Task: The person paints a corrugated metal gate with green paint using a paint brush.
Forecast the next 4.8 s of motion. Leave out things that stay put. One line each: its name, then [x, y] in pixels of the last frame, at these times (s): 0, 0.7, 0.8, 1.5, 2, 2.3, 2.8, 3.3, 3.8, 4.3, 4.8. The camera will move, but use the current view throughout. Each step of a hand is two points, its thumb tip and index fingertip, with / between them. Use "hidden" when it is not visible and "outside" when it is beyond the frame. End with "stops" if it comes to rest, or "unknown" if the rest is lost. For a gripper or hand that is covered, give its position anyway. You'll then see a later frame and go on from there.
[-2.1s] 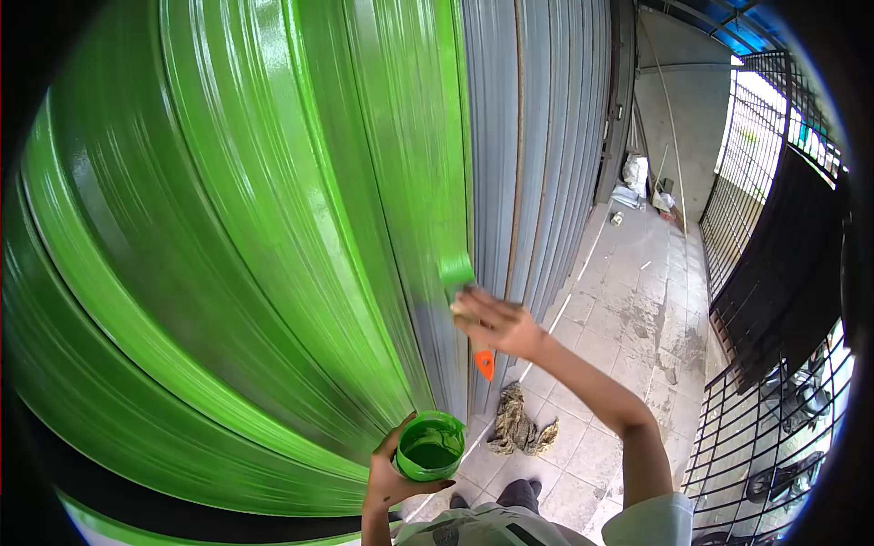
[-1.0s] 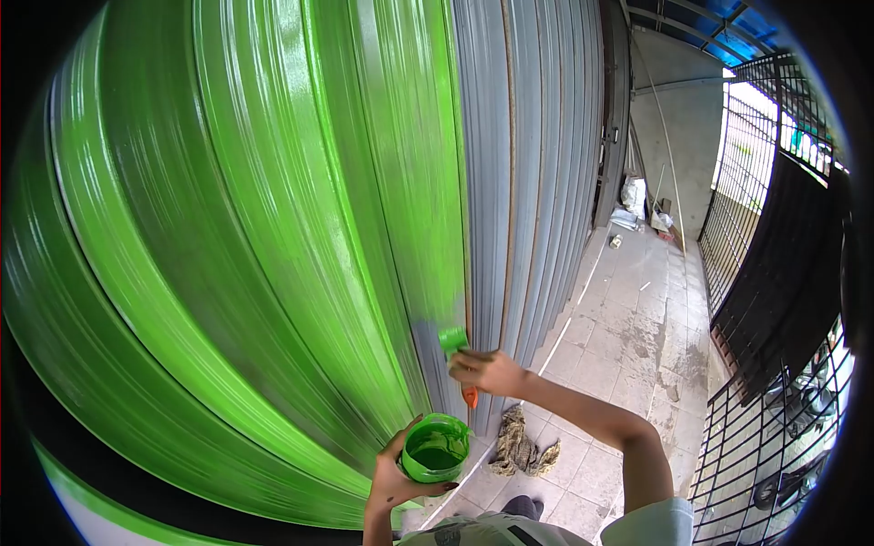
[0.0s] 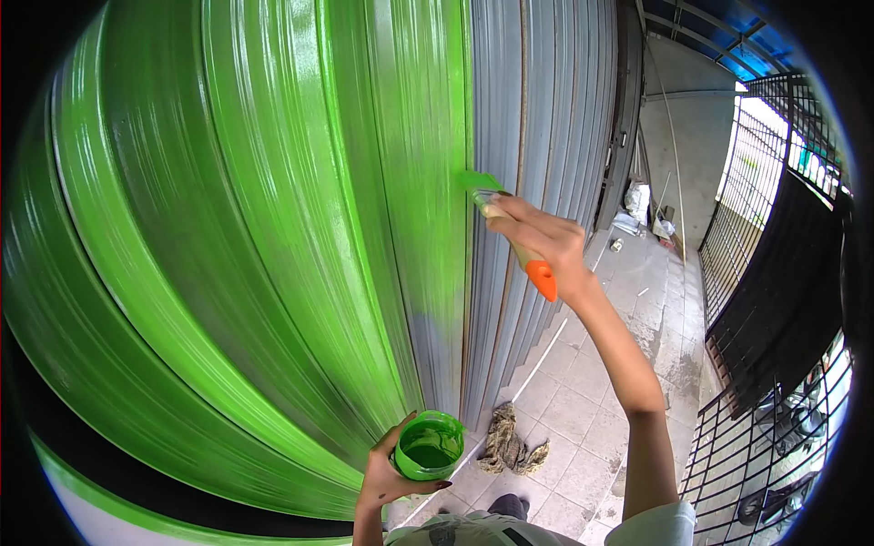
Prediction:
paint brush with orange-tipped handle: [505, 229] [508, 242] [503, 297] [518, 423] [503, 463] [505, 453] [512, 387] [443, 377] [444, 395] [432, 340] [435, 294]
green paint container: [429, 446] [426, 449] [425, 450] [437, 442] [458, 429] [459, 429] [449, 421] [424, 451] [414, 456] stops
left hand: [446, 483]/[418, 418] [442, 488]/[415, 420] [444, 487]/[416, 418] [450, 474]/[413, 395] [463, 455]/[449, 378] [465, 455]/[452, 378] [469, 454]/[421, 387] [448, 483]/[404, 425] [439, 484]/[396, 429] [439, 489]/[402, 427] [433, 487]/[399, 425]
right hand: [509, 227]/[498, 220] [518, 245]/[499, 240] [517, 293]/[498, 293] [502, 443]/[492, 429] [507, 468]/[478, 460] [502, 459]/[477, 448] [508, 389]/[508, 371] [445, 378]/[437, 377] [443, 396]/[439, 395] [429, 346]/[431, 345] [430, 294]/[426, 291]

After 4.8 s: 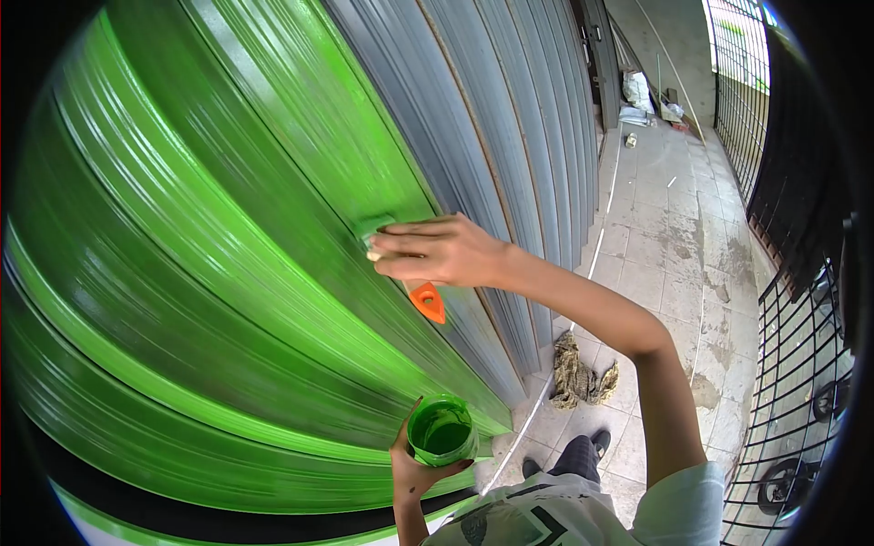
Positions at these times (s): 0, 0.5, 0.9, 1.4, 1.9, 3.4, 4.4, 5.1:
paint brush with orange-tipped handle: [399, 266] [480, 357] [475, 334] [463, 281] [479, 304] [461, 192] [465, 228] [480, 276]
green paint container: [442, 431] [441, 432] [444, 429] [445, 428] [445, 429] [452, 427] [489, 408] [518, 419]
left hand: [470, 461]/[425, 404] [466, 459]/[427, 408] [468, 455]/[433, 404] [470, 456]/[438, 410] [470, 457]/[438, 406] [478, 456]/[445, 407] [526, 427]/[479, 393] [556, 432]/[499, 406]
right hand: [395, 268]/[387, 266] [487, 365]/[481, 361] [480, 344]/[473, 338] [463, 284]/[461, 281] [486, 309]/[484, 305] [463, 196]/[446, 195] [466, 226]/[458, 230] [474, 276]/[471, 276]

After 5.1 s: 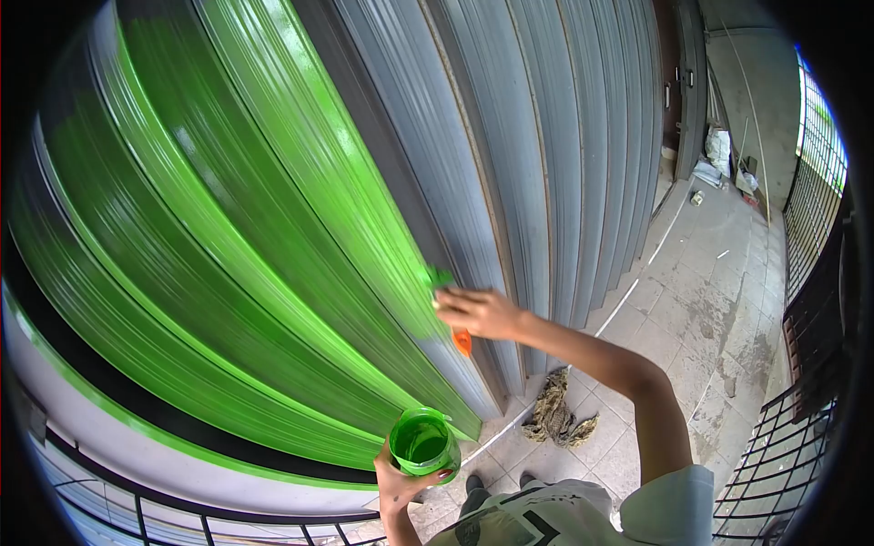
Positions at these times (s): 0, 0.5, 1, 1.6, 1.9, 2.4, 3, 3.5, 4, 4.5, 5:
paint brush with orange-tipped handle: [449, 311] [448, 310] [445, 303] [442, 301] [447, 373] [409, 345] [377, 313] [433, 374] [353, 279] [436, 375] [467, 366]
green paint container: [425, 445] [420, 449] [410, 447] [394, 426] [382, 423] [371, 426] stops
left hand: [449, 470]/[417, 427] [447, 474]/[415, 436] [436, 472]/[406, 435] [412, 458]/[390, 403] [393, 457]/[377, 398] [381, 458]/[374, 406] [383, 461]/[375, 405] [383, 464]/[377, 414] [380, 465]/[375, 421] [379, 465]/[377, 423] [384, 462]/[374, 403]
right hand: [445, 309]/[441, 309] [445, 316]/[444, 311] [442, 306]/[438, 305] [437, 302]/[432, 302] [450, 377]/[440, 372] [410, 351]/[399, 347] [375, 307]/[363, 303] [433, 379]/[429, 373] [340, 268]/[334, 266] [435, 375]/[431, 371] [455, 367]/[465, 356]

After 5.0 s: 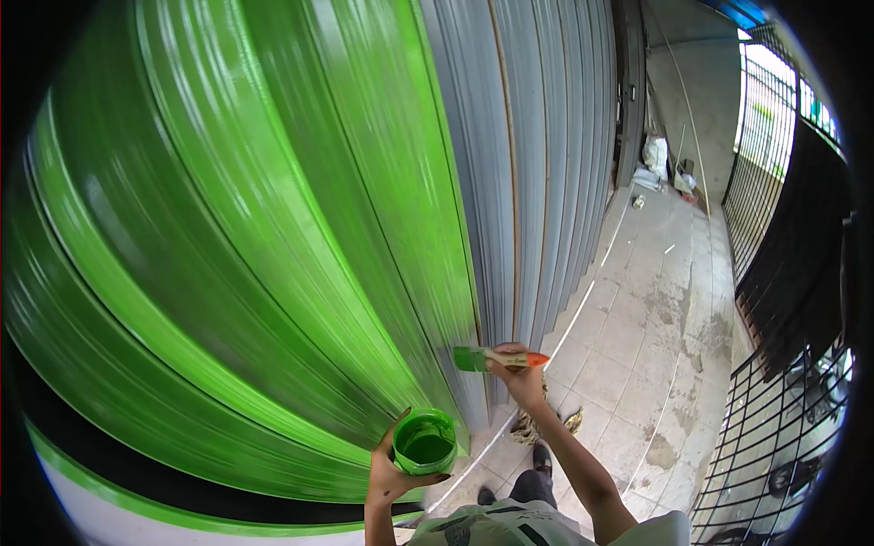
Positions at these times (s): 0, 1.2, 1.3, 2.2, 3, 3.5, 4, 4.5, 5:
paint brush with orange-tipped handle: [500, 359] [679, 421] [701, 408] [564, 311] [491, 363] [495, 368] [495, 351] [498, 318] [501, 282]
green paint container: [425, 442] [635, 416] [642, 415] [494, 440] [431, 456] stops
left hand: [447, 476]/[415, 415] [625, 447]/[641, 352] [637, 449]/[642, 354] [526, 466]/[463, 423] [455, 487]/[421, 428] [445, 486]/[416, 426] [449, 483]/[425, 426] [445, 486]/[420, 431] [449, 485]/[429, 434]
right hand: [489, 362]/[496, 350] [675, 428]/[664, 428] [692, 420]/[685, 417] [563, 310]/[559, 305] [498, 369]/[497, 368] [499, 374]/[501, 373] [493, 356]/[494, 354] [489, 319]/[497, 319] [488, 276]/[495, 275]

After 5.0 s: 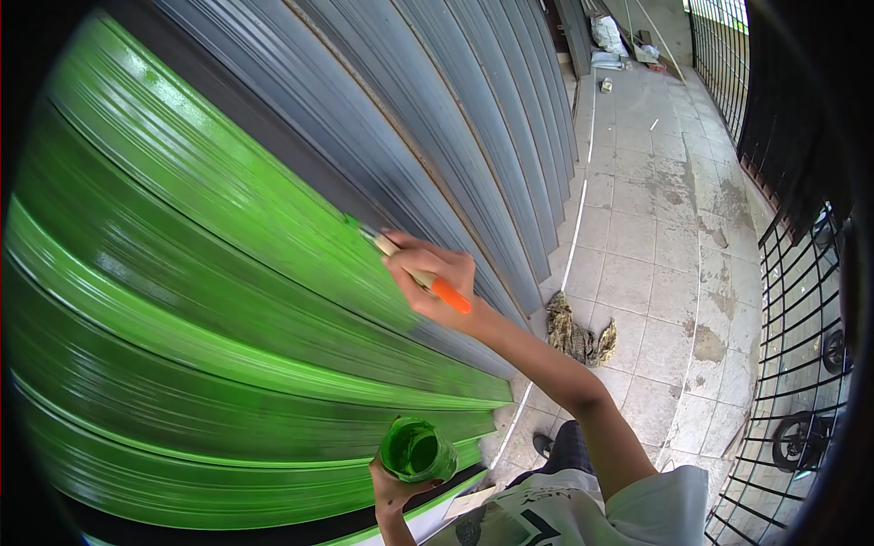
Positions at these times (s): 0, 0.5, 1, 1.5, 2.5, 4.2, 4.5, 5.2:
paint brush with orange-tipped handle: [402, 262] [446, 297] [441, 298] [275, 147] [485, 357] hidden [608, 331] [739, 319]
green paint container: [417, 452] [412, 453] [411, 457] [425, 453] [423, 464] hidden [481, 441] [568, 497]
right hand: [387, 260]/[388, 260] [437, 298]/[436, 299] [432, 301]/[432, 300] [265, 158]/[258, 154] [488, 361]/[478, 360] unknown

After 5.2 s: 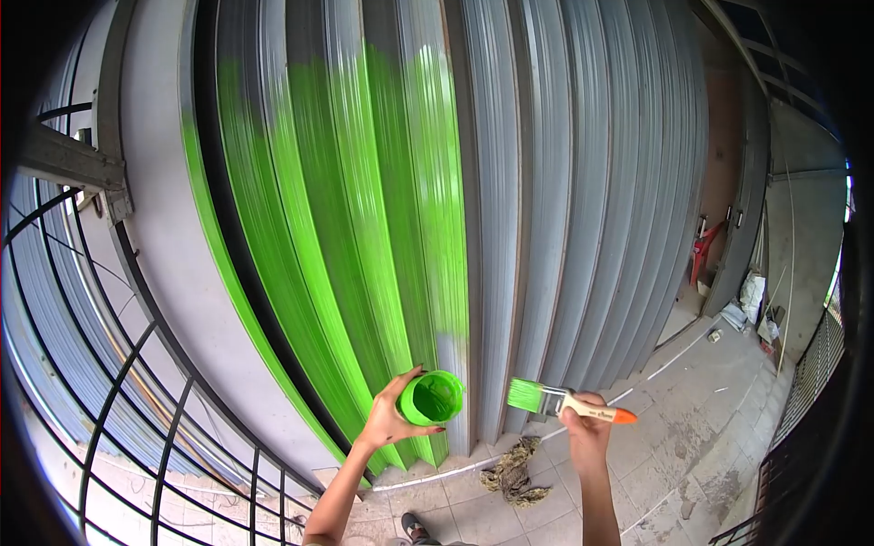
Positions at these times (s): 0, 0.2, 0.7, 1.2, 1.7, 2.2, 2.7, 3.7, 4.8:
paint brush with orange-tipped handle: [568, 404] [541, 405] [495, 431] [493, 436] [499, 424] [527, 411] [502, 415] [439, 377] [442, 382]
green paint container: [432, 399] [448, 407] [467, 422] [471, 425] [465, 427] [466, 419] [447, 418] [454, 451] [439, 458]
left hand: [442, 429]/[421, 368] [452, 437]/[441, 370] [464, 450]/[473, 384] [465, 453]/[479, 386] [463, 454]/[473, 387] [467, 451]/[461, 390] [452, 444]/[439, 400] [449, 462]/[454, 446] [439, 469]/[441, 452]
right hand: [566, 414]/[574, 397] [531, 413]/[530, 404] [485, 436]/[473, 430] [485, 442]/[474, 440] [488, 432]/[479, 424] [528, 410]/[529, 400] [502, 416]/[510, 408] [441, 376]/[433, 370] [446, 381]/[437, 381]

